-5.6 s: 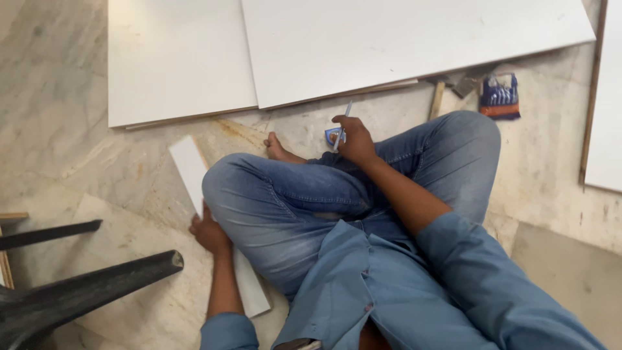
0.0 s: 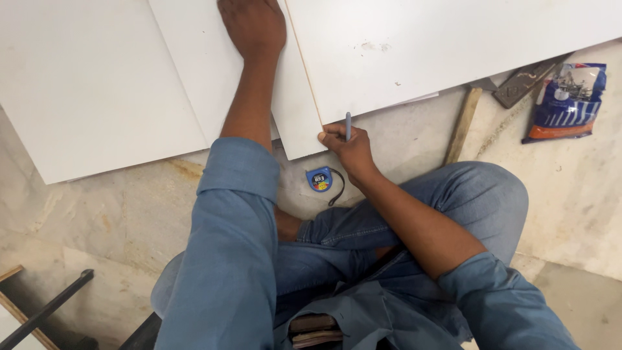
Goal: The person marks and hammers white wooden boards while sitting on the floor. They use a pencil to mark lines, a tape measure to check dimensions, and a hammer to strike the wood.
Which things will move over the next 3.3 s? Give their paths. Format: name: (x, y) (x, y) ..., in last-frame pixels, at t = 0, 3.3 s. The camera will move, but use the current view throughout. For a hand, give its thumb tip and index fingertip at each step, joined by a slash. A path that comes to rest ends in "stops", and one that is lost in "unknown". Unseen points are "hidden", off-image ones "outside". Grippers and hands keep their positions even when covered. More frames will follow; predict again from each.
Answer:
blue-grey pencil: (348, 128) (332, 139)

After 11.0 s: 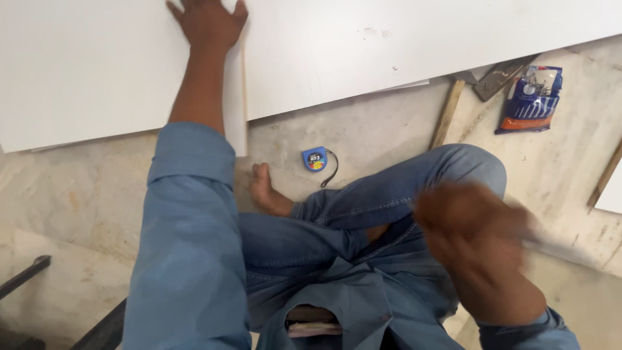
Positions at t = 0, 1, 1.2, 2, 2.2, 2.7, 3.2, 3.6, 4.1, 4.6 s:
blue-grey pencil: (544, 245) (330, 128) (320, 129) (334, 136) stops
narrow white wooden board: (233, 68) (137, 113) (121, 157) (119, 179) stops
bunch of small nails: hidden hidden hidden hidden hidden hidden hidden hidden (587, 53) (282, 158)
left hand: (241, 7)/outside (165, 128)/(123, 98) (182, 114)/(161, 97) (278, 168)/(281, 145) (278, 164)/(278, 141) (282, 161)/(284, 137) (294, 176)/(310, 154) (296, 180)/(316, 161) (292, 177)/(291, 171) (282, 167)/(287, 163)
right hand: (459, 234)/(457, 234) (344, 121)/(337, 118) (330, 129)/(326, 118) (534, 71)/(543, 67) (535, 72)/(538, 70) (557, 59)/(557, 65) (544, 59)/(542, 58) (538, 69)/(546, 67) (574, 57)/(570, 54) (307, 138)/(305, 136)

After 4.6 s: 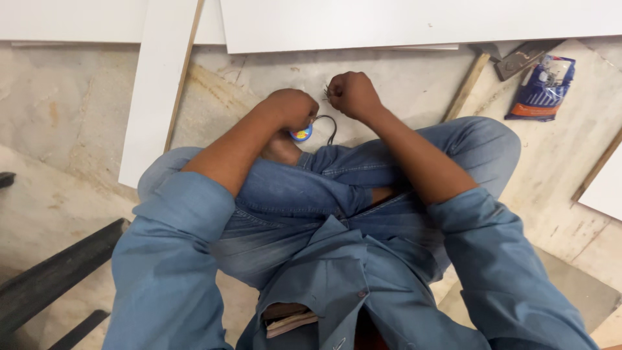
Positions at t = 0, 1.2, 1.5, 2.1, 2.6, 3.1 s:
wooden-handled hammer: (466, 86) (466, 86) (466, 86) (475, 76) (501, 93) (554, 128)
left hand: (305, 122)/(309, 120) (316, 97)/(317, 97) (334, 91)/(337, 83) (339, 69)/(336, 58) (298, 88)/(303, 88) (327, 94)/(326, 87)
right hand: (335, 98)/(334, 95) (379, 102)/(389, 94) (424, 82)/(436, 81) (455, 110)/(468, 108) (501, 113)/(507, 110) (535, 156)/(534, 153)

